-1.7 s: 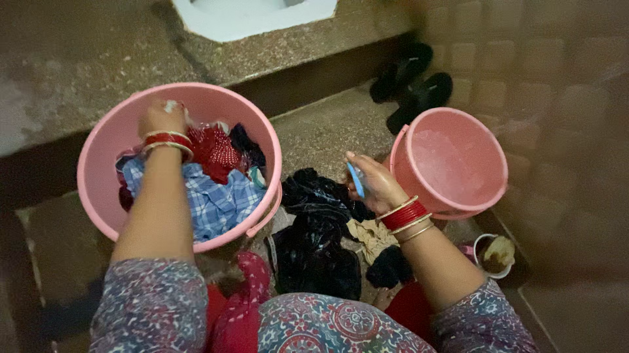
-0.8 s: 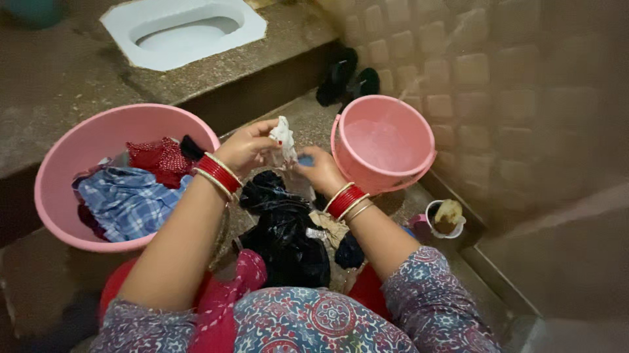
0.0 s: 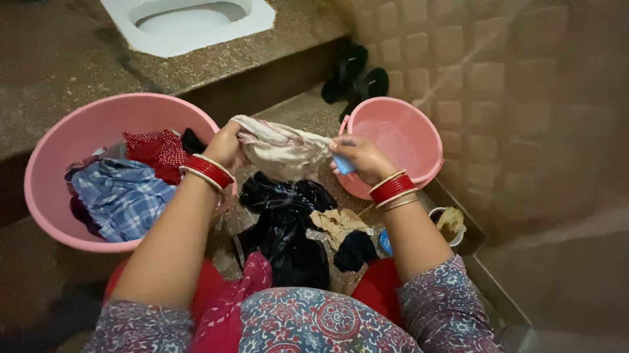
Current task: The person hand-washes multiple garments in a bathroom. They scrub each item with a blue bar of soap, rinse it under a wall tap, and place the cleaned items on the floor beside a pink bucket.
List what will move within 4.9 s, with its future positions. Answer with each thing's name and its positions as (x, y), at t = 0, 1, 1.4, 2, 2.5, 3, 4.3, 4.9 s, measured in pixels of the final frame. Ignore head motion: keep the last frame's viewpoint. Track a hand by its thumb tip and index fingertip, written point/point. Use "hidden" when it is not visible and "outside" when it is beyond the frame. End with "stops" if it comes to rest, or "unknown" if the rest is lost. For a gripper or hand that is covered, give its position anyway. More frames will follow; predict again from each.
blue soap bar: (343, 161) (300, 161) (301, 157) (329, 130) (321, 155) (292, 158) (277, 150) (288, 138)
small white garment: (282, 149) (271, 133) (258, 145) (269, 153) (277, 145) (249, 124) (256, 158) (257, 146)
left hand: (245, 122)/(260, 126) (270, 146)/(269, 116) (245, 132)/(242, 129) (284, 139)/(291, 134) (296, 133)/(300, 126) (272, 140)/(267, 119) (279, 141)/(284, 130) (268, 136)/(272, 126)
right hand: (332, 145)/(330, 147) (281, 173)/(293, 160) (290, 157)/(290, 152) (319, 126)/(319, 111) (313, 141)/(309, 138) (268, 167)/(277, 142) (257, 151)/(269, 118) (272, 143)/(290, 122)

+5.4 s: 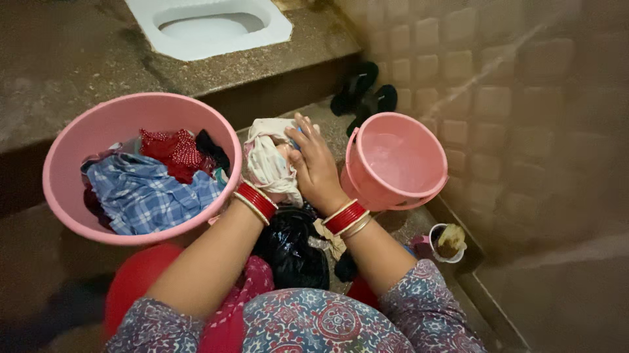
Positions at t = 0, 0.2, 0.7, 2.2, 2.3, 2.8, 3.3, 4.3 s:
blue soap bar: (298, 135) (293, 149) (295, 160) (382, 190) (362, 187) (297, 177) (303, 184) (374, 167)
small white garment: (270, 157) (269, 160) (276, 148) (350, 245) stops
red polka-dot garment: (172, 152) (172, 152) (172, 152) (190, 149) (185, 148) (158, 149) (180, 118) (345, 170)
left hand: (291, 146)/(295, 138) (287, 147)/(292, 141) (279, 145)/(285, 140) (188, 155)/(170, 134) (195, 156)/(180, 134) (191, 158)/(188, 161) (157, 54)/(157, 53) (345, 191)/(324, 142)
right hand: (292, 150)/(289, 128) (291, 157)/(288, 138) (294, 183)/(290, 164) (372, 199)/(366, 189) (354, 196)/(352, 191) (283, 183)/(282, 178) (293, 191)/(292, 180) (367, 141)/(361, 145)

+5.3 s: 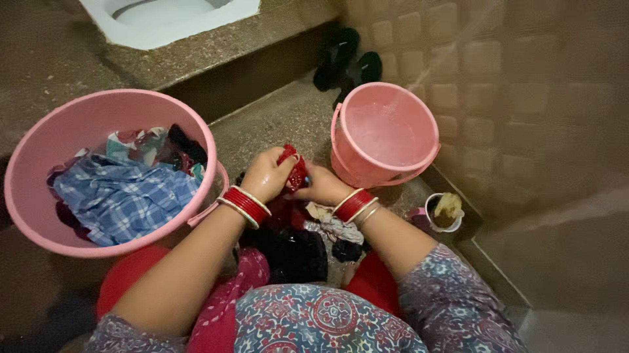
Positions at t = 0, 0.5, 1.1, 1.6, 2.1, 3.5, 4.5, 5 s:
blue soap bar: (307, 180) (318, 155) (351, 124) (313, 129) hidden (315, 124) (299, 143) (321, 150)
red polka-dot garment: (292, 176) (276, 170) (298, 157) (295, 176) (308, 153) (266, 144) (281, 157) (280, 149)
left hand: (292, 158)/(291, 166) (269, 147)/(249, 139) (257, 138)/(268, 145) (311, 168)/(318, 175) (270, 136)/(297, 131) (243, 127)/(273, 121) (284, 147)/(300, 146) (260, 120)/(289, 121)
right hand: (290, 196)/(292, 171) (309, 165)/(307, 160) (339, 120)/(336, 124) (295, 129)/(294, 131) (264, 156)/(258, 137) (307, 127)/(312, 104) (289, 135)/(296, 128) (337, 125)/(317, 134)

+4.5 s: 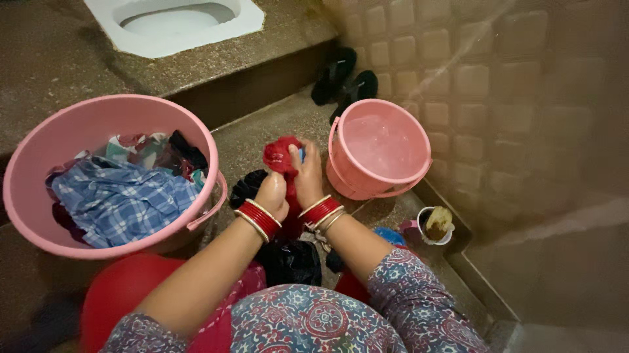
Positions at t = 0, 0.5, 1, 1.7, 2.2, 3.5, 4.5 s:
blue soap bar: (301, 154) (320, 162) (312, 161) (299, 160) hidden (292, 160) (361, 175)
red polka-dot garment: (283, 167) (283, 159) (282, 165) (282, 152) (279, 153) (284, 160) (330, 200)
left hand: (286, 157)/(301, 157) (266, 131)/(293, 133) (293, 158)/(288, 149) (284, 156)/(292, 153) (234, 137)/(271, 125) (276, 153)/(291, 156) (325, 192)/(337, 199)
right hand: (291, 146)/(298, 140) (337, 138)/(317, 146) (304, 156)/(289, 146) (294, 162)/(298, 151) (319, 161)/(313, 165) (292, 165)/(294, 152) (363, 159)/(361, 165)

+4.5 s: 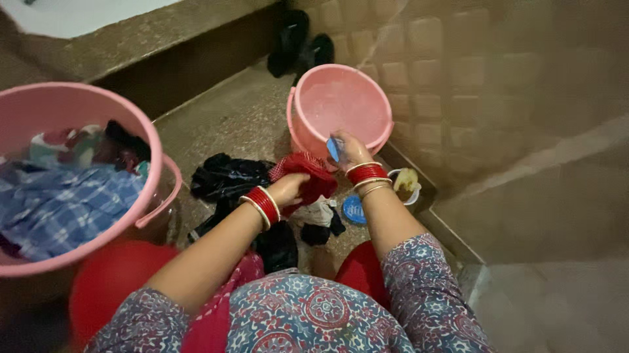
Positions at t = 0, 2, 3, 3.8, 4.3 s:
blue soap bar: (334, 149) (312, 106) (192, 141) stops
red polka-dot garment: (307, 176) (311, 194) stops
blue plaid shirt: (61, 207) hidden (44, 175) (95, 184) (99, 188)
left hand: (299, 170)/(311, 176) (311, 114)/(312, 109) (48, 164)/(17, 119) (142, 215)/(131, 193) (122, 164)/(115, 154)
right hand: (335, 132)/(333, 138) outside (183, 122)/(176, 120) (184, 130)/(176, 126) (183, 131)/(175, 130)

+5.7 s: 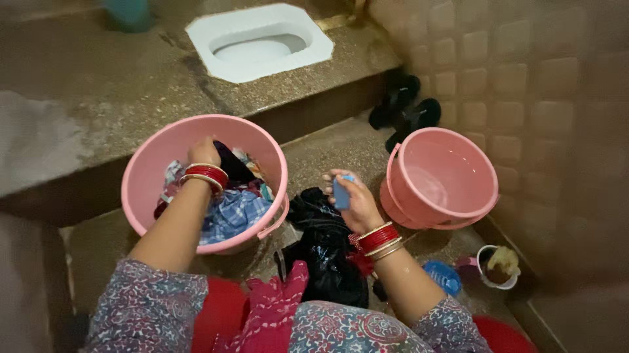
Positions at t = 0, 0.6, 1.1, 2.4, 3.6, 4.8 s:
blue soap bar: (342, 192) (293, 184) (299, 170) (403, 178) (377, 175) hidden
black garment: (232, 165) (211, 91) (231, 144) (339, 180) (336, 169) (326, 181)
left hand: (211, 139)/(212, 140) (136, 33)/(150, 18) (124, 76)/(140, 89) (298, 152)/(299, 150) (319, 169)/(322, 145) (346, 164)/(356, 170)
right hand: (341, 178)/(335, 174) (280, 193)/(288, 162) (290, 146)/(287, 155) (389, 179)/(395, 184) (362, 170)/(366, 170) (347, 198)/(342, 186)

